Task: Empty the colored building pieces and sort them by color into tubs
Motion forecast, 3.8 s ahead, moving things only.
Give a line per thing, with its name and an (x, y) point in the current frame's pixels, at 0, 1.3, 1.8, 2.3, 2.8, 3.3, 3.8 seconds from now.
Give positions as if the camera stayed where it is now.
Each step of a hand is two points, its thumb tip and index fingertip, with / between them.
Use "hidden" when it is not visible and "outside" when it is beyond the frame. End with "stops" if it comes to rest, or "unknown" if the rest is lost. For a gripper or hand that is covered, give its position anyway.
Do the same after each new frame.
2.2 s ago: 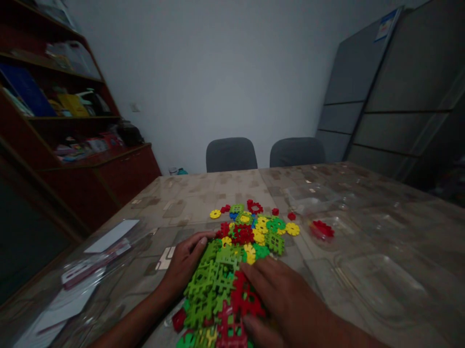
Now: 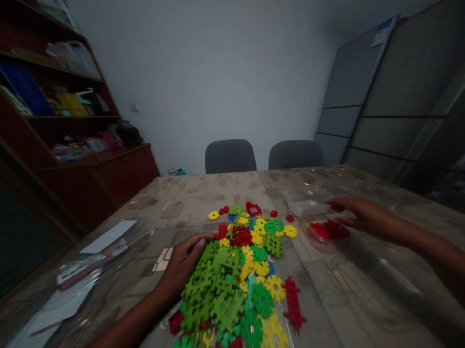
red toothed building piece: (240, 235) (236, 236) (244, 238) (319, 213) hidden hidden hidden
bunch of large green gears: (258, 309) (258, 309) (258, 309) (258, 309) (258, 309) (258, 309) (254, 325)
left hand: (206, 240)/(214, 237) (206, 240)/(215, 239) (206, 240)/(215, 239) (207, 240)/(215, 237) (206, 240)/(215, 239) (211, 252)/(220, 233) (218, 347)/(244, 281)
right hand: (336, 215)/(324, 207) (239, 243)/(237, 231) (249, 237)/(246, 238) (326, 212)/(320, 214) (299, 246)/(285, 244) (269, 327)/(252, 294) (263, 296)/(253, 304)

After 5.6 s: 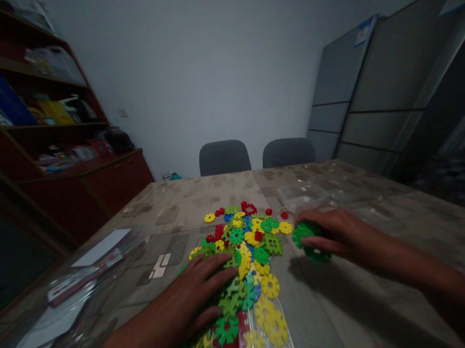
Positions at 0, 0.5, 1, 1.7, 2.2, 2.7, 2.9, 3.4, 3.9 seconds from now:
bunch of large green gears: (311, 242) (372, 269) stops
small bunch of green gears: hidden hidden hidden (256, 300) (254, 300) (255, 288) (255, 294) (243, 312) (253, 297)
left hand: (216, 310)/(236, 274) (214, 309)/(234, 274) outside/(257, 326) (229, 310)/(235, 306) (223, 312)/(225, 314) (225, 322)/(225, 318) (227, 309)/(227, 309) (229, 321)/(224, 313) (238, 324)/(239, 296)
right hand: (303, 245)/(303, 244) (362, 234)/(363, 245) unknown

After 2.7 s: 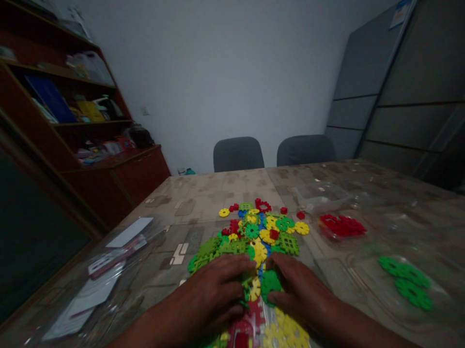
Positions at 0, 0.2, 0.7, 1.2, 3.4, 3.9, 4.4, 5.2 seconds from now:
small bunch of green gears: (270, 284) (271, 290) (259, 306) (271, 293) (394, 271) stops
bunch of yellow gears: (286, 331) (286, 331) (286, 331) (286, 331) (283, 341) (283, 345) (285, 343) (294, 293)
left hand: (243, 313)/(242, 309) (244, 301)/(243, 301) (245, 313)/(241, 305) (255, 317)/(255, 291) unknown
right hand: (278, 297)/(268, 275) (277, 296)/(272, 287) (260, 303)/(256, 298) (285, 293)/(277, 293) outside/(271, 333) outside/(281, 334) outside (305, 307)/(288, 282)

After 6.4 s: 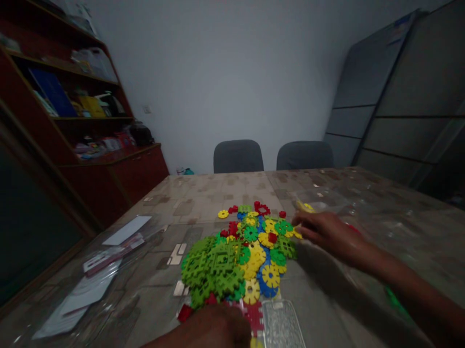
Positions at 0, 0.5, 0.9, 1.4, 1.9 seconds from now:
left hand: outside (219, 292)/(233, 283) (220, 297)/(232, 293) (223, 296)/(234, 291) (225, 298)/(235, 292)
right hand: (299, 230)/(295, 235) (273, 301)/(260, 282) (271, 295)/(266, 282) (268, 297)/(259, 260) (282, 302)/(273, 279)

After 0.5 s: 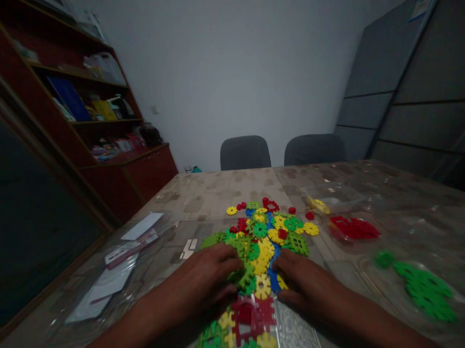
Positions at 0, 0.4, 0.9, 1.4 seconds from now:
left hand: (230, 286)/(243, 278) (232, 291)/(243, 288) stops
right hand: (284, 296)/(271, 278) (281, 290)/(277, 278) (279, 292)/(268, 256) (293, 298)/(284, 275)

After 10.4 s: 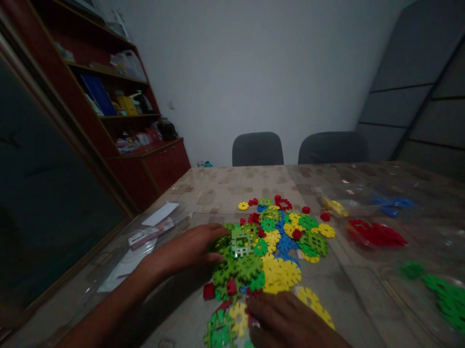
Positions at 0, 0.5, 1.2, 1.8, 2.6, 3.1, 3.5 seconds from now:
green round gear: (256, 280) (256, 280) (256, 280) (256, 282) (255, 283) (261, 277) (322, 240)
left hand: (222, 259)/(233, 236) (229, 258)/(237, 247) stops
right hand: (259, 327)/(248, 317) (265, 288)/(267, 277) (281, 261)/(277, 268) (268, 286)/(265, 276) (259, 295)/(249, 270) (260, 282)/(264, 281) (323, 237)/(328, 245)

